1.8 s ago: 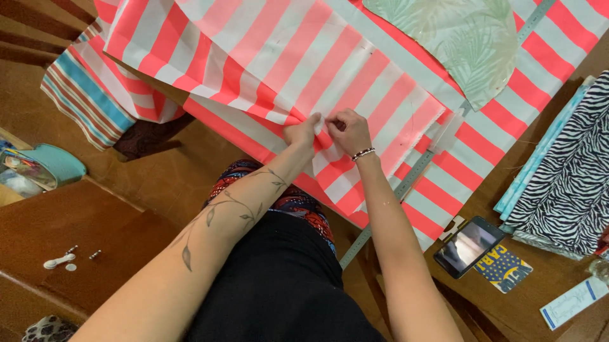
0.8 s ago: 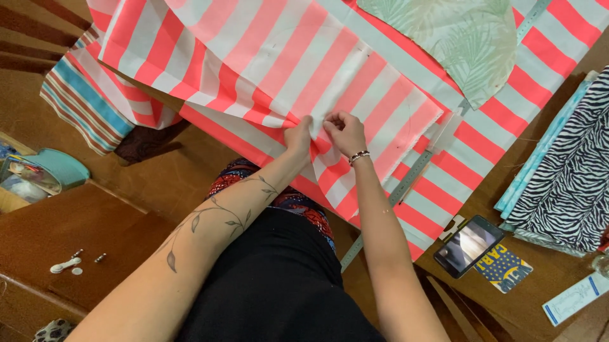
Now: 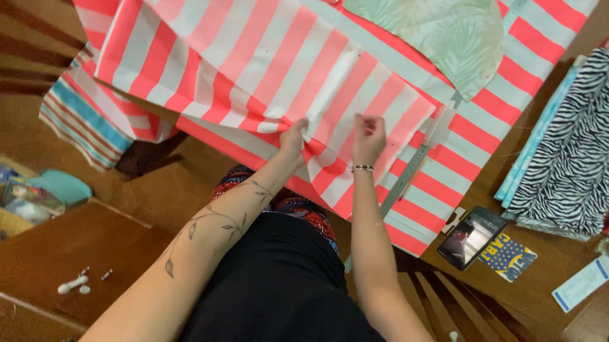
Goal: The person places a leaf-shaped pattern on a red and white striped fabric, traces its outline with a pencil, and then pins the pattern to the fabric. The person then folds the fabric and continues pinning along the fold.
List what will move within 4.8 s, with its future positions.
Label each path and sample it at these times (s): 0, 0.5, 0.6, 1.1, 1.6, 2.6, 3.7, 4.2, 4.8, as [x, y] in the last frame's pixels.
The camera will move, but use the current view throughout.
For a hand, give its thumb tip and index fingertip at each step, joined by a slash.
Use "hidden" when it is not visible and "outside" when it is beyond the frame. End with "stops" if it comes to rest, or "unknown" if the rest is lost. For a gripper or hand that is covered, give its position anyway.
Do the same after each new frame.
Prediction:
long red and white striped fabric piece: [257, 76] [258, 75] [255, 70] [232, 76] [219, 74] [318, 86] [296, 51] [271, 44] outside
left hand: [308, 120]/[299, 125] [308, 123]/[298, 125] [301, 122]/[293, 126] [189, 116]/[189, 115] [143, 104]/[145, 104] [271, 132]/[276, 133] outside outside outside
right hand: [357, 115]/[363, 120] [390, 145]/[417, 143] [390, 139]/[409, 133] [292, 23]/[301, 16] [286, 12]/[305, 11] [539, 132]/[556, 132] [265, 34]/[271, 33] [185, 18]/outside outside/[231, 16]

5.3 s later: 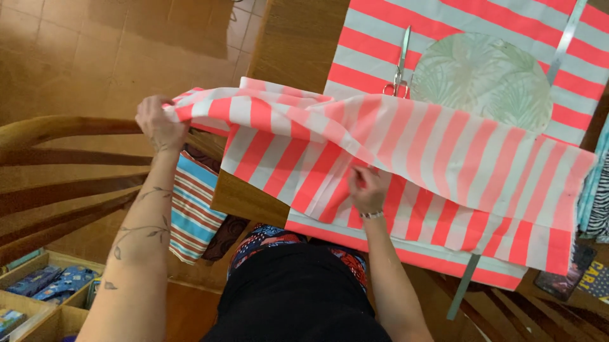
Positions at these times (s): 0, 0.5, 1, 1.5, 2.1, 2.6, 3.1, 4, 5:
long red and white striped fabric piece: [366, 161] [369, 154] [367, 165] [356, 167] [343, 149] [358, 148] [369, 146] [378, 153] [394, 147]
metal scissors: [401, 69] [401, 69] [401, 69] [401, 69] [401, 69] [401, 69] [401, 69] [401, 69] [399, 45]
left hand: [183, 115]/[171, 107] [158, 122]/[162, 121] [236, 103]/[242, 95] [221, 142]/[206, 142] [197, 54]/[181, 69] unknown
right hand: [351, 170]/[352, 166] [488, 149]/[501, 137] [481, 132]/[482, 130] [500, 132]/[491, 141] [435, 133]/[455, 122] [346, 197]/[356, 172] [427, 193]/[424, 197] [454, 188]/[447, 200] [420, 35]/[414, 42]

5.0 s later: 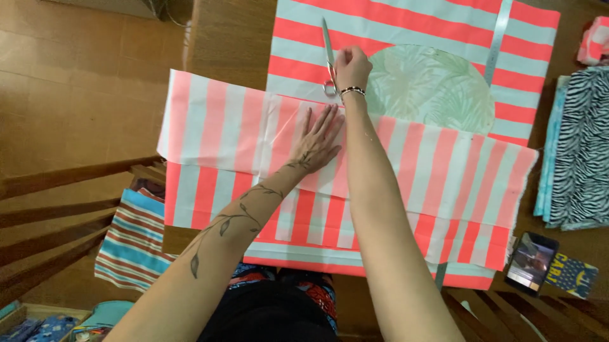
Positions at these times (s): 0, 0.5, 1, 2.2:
long red and white striped fabric piece: [333, 171] [333, 171] [334, 175] [333, 184]
left hand: [341, 146]/[344, 116] [346, 133]/[342, 102] [168, 130]/[162, 140] [218, 162]/[209, 147]
right hand: [343, 57]/[339, 64] [403, 132]/[426, 123] [401, 138]/[423, 128] [329, 186]/[342, 170]

